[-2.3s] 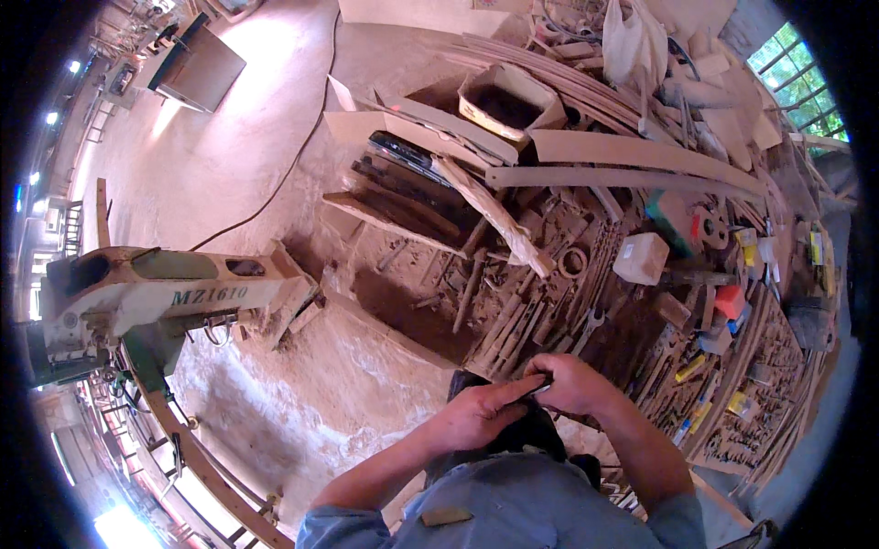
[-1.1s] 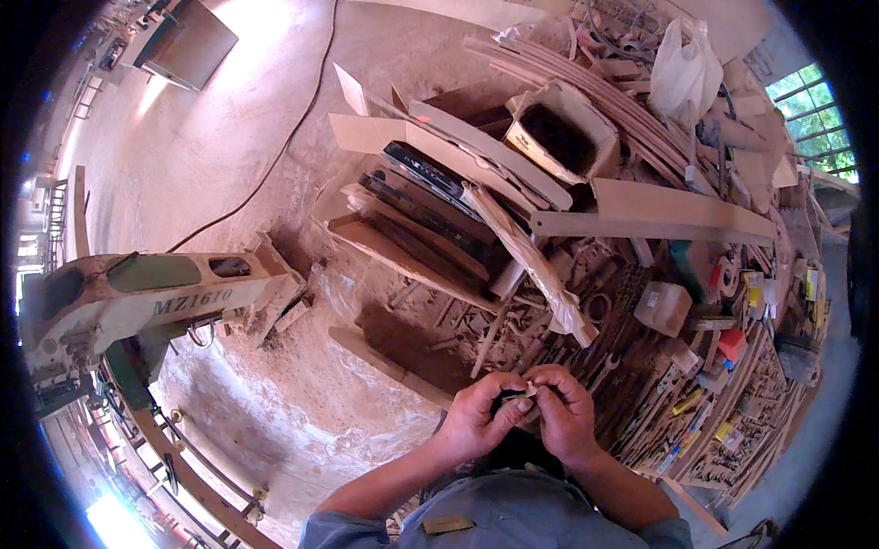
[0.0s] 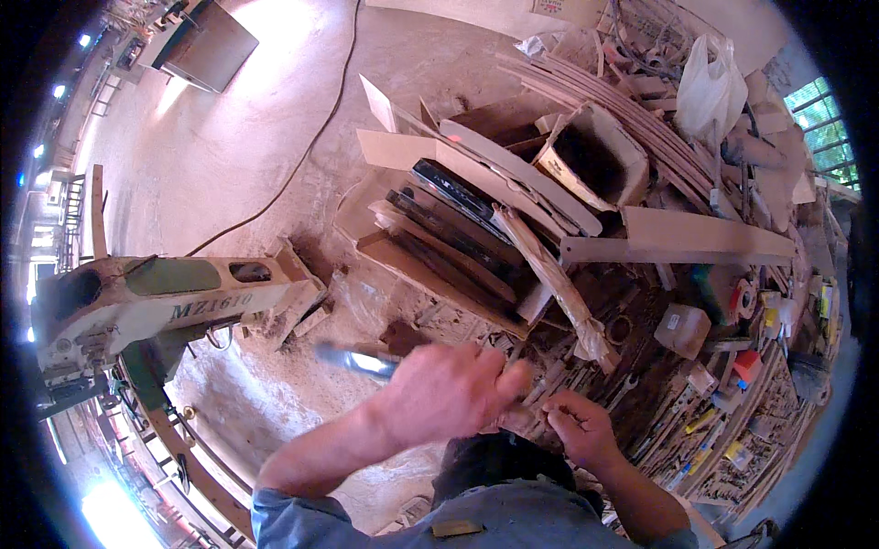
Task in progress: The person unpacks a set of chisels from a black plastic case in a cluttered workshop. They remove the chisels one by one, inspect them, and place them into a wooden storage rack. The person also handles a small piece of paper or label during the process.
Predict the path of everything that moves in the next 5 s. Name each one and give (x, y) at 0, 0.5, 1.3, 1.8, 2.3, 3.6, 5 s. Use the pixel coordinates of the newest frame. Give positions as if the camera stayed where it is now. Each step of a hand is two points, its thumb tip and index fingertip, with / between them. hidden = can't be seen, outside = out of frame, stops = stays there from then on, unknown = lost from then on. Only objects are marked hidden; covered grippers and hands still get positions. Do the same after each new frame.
glossy black chisel box: (391, 368) (446, 231) (457, 242) (431, 251) (448, 269) stops
left hand: (517, 401)/(509, 373) (506, 297)/(505, 291) (516, 301)/(515, 299) (499, 302)/(504, 299) (402, 210)/(406, 195) (397, 214)/(397, 207) (392, 227)/(391, 220)
right hand: (551, 414)/(546, 412) (563, 407)/(556, 411) (557, 401)/(552, 404) (559, 401)/(553, 404) (562, 404)/(558, 401) (565, 396)/(561, 395) (567, 393)/(564, 389)

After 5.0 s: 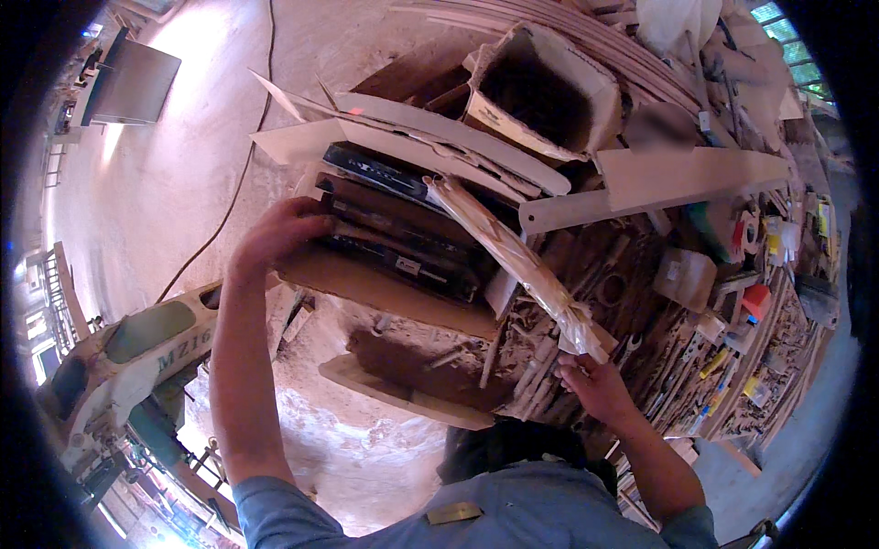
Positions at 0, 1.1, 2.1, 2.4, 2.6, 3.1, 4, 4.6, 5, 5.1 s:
dusty black Benma chisel set box: (401, 213) (401, 213) (403, 211) (380, 201) (361, 204) (312, 232) (548, 467) (574, 481) (565, 490) (581, 485)
left hand: (328, 225)/(329, 214) (327, 241)/(333, 230) (332, 187)/(333, 182) (302, 176)/(315, 167) (275, 180)/(288, 171) (223, 233)/(236, 217) (454, 513)/(458, 476) (539, 515)/(571, 489) (534, 507)/(551, 507) (545, 512)/(557, 510)
right hand: (565, 368)/(560, 361) (565, 366)/(561, 361) (567, 364)/(563, 364) (574, 365)/(569, 360) (573, 367)/(567, 362) (561, 404)/(556, 391) (650, 423)/(630, 414) (653, 496)/(660, 461) (586, 539)/(587, 513) (662, 459)/(699, 423)

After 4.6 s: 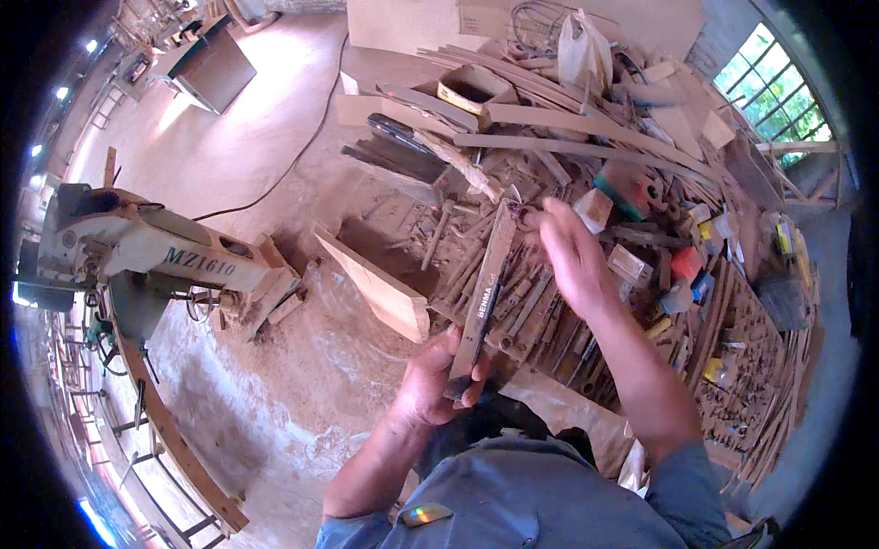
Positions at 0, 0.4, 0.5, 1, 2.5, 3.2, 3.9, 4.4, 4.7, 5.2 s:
dusty black Benma chisel set box: (483, 298) (476, 316) (492, 312) (483, 308) (509, 303) (504, 306) (497, 340) (491, 358) (480, 361) (466, 369)
left hand: (449, 328)/(485, 325) (448, 341)/(466, 350) (459, 351)/(473, 360) (445, 337)/(480, 338) (433, 354)/(472, 359) (429, 361)/(452, 368) (466, 390)/(476, 387) (457, 404)/(462, 393) (446, 399)/(442, 371) (426, 400)/(431, 370)
right hand: (538, 239)/(537, 219) (501, 368)/(490, 297) (556, 254)/(566, 203) (539, 276)/(529, 265) (547, 252)/(534, 256) (573, 246)/(517, 268) (516, 309)/(512, 300) (540, 299)/(531, 317) (540, 315)/(531, 334) (531, 359)/(527, 360)

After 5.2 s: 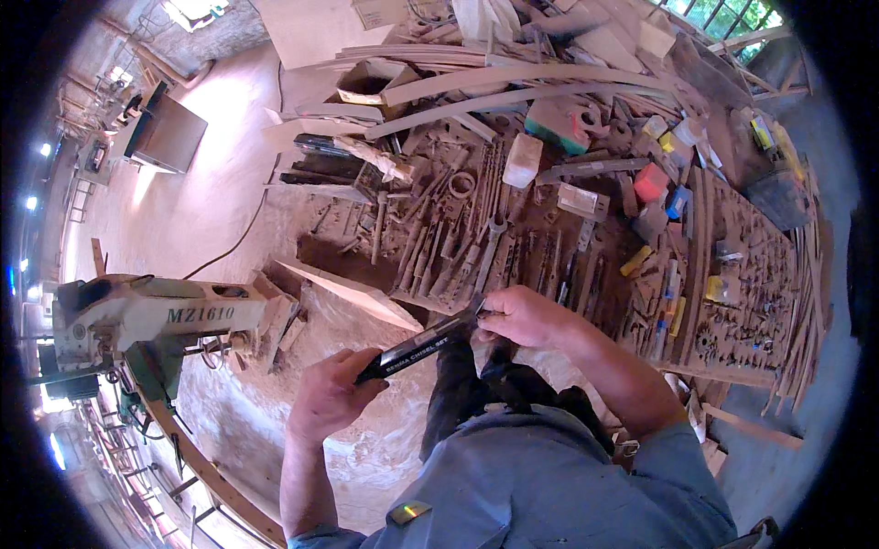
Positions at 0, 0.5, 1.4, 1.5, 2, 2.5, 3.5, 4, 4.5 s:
dusty black Benma chisel set box: (419, 349) (426, 353) (449, 361) (445, 361) (429, 339) (392, 347) (419, 400) (435, 401) (426, 415)
left hand: (381, 387)/(378, 357) (398, 392)/(396, 363) (469, 361)/(464, 331) (464, 355)/(459, 328) (438, 331)/(444, 317) (408, 318)/(432, 320) (444, 378)/(456, 387) (451, 381)/(463, 382) (449, 383)/(459, 396)
right hand: (484, 325)/(483, 327) (487, 322)/(475, 298) (491, 324)/(479, 315) (491, 324)/(480, 317) (459, 308)/(457, 299) (424, 315)/(412, 299) (467, 384)/(457, 371) (479, 382)/(469, 369) (470, 391)/(463, 378)

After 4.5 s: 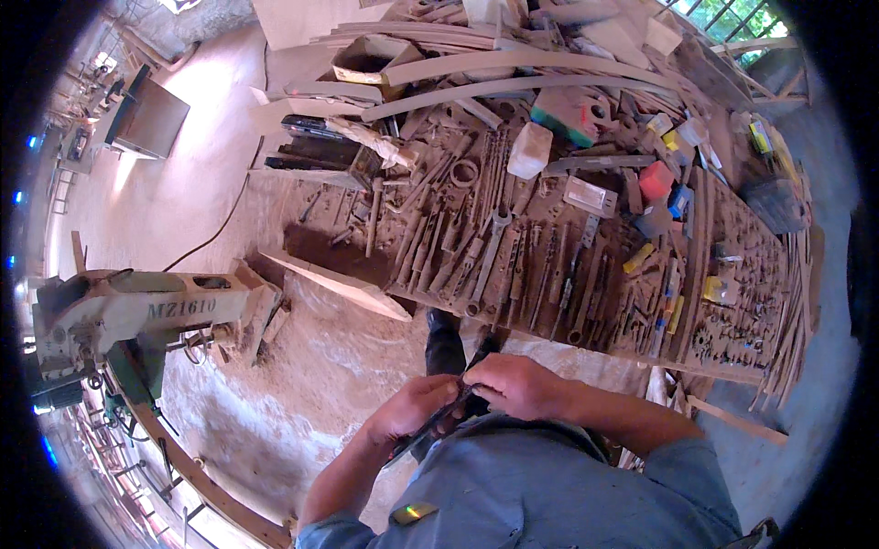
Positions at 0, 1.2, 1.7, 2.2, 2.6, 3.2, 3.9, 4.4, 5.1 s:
dusty black Benma chisel set box: (431, 421) (443, 373) (424, 393) (418, 390) (408, 383) (395, 355) (452, 335) (451, 327) (484, 307)
left hand: (455, 387)/(465, 400) (446, 378)/(446, 365) (466, 404)/(468, 378) (465, 402)/(464, 379) (459, 395)/(456, 380) (438, 361)/(437, 354) (445, 364)/(453, 323) (419, 359)/(415, 310) (410, 271)/(404, 250)
right hand: (477, 396)/(470, 382) (471, 368)/(467, 356) (480, 392)/(476, 393) (473, 397)/(468, 402) (476, 389)/(462, 389) (454, 361)/(438, 359) (494, 313)/(477, 309) (493, 321)/(473, 325) (543, 282)/(518, 298)

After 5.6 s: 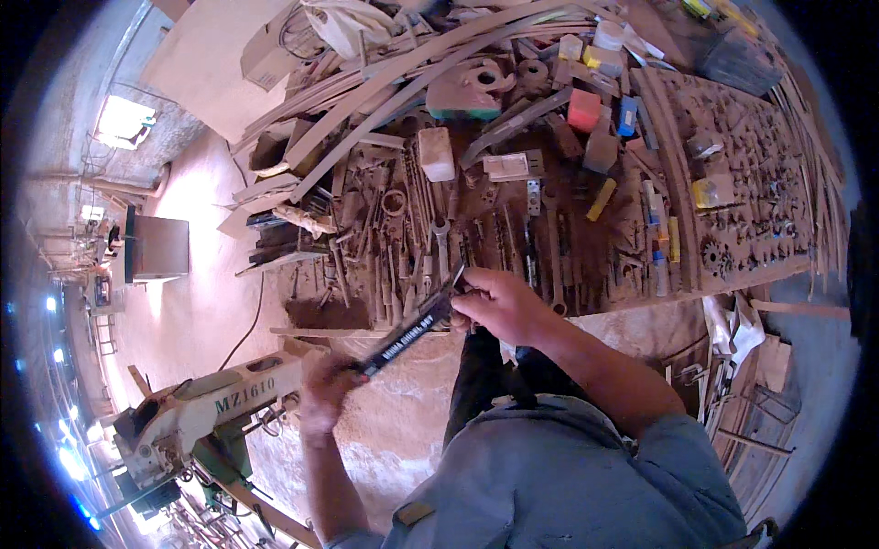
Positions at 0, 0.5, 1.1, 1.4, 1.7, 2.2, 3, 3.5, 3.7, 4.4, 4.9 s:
dusty black Benma chisel set box: (405, 338) (431, 389) (425, 415) (429, 408) (436, 385) (446, 380) (442, 322) (442, 310) (438, 310) (433, 297) (440, 298)
left hand: (359, 378)/(355, 359) (434, 385)/(441, 363) (436, 399)/(450, 386) (439, 397)/(454, 383) (439, 394)/(447, 374) (443, 393)/(447, 372) (371, 359)/(413, 318) (399, 351)/(384, 317) (406, 339)/(378, 310) (389, 349)/(377, 333) (378, 354)/(385, 347)
right hand: (453, 305)/(447, 301) (446, 359)/(438, 345) (459, 384)/(440, 374) (464, 379)/(449, 372) (465, 366)/(459, 359) (475, 372)/(469, 362) (480, 271)/(476, 283) (496, 266)/(486, 272) (493, 278)/(481, 278) (518, 225)/(509, 218) (524, 214)/(511, 209)

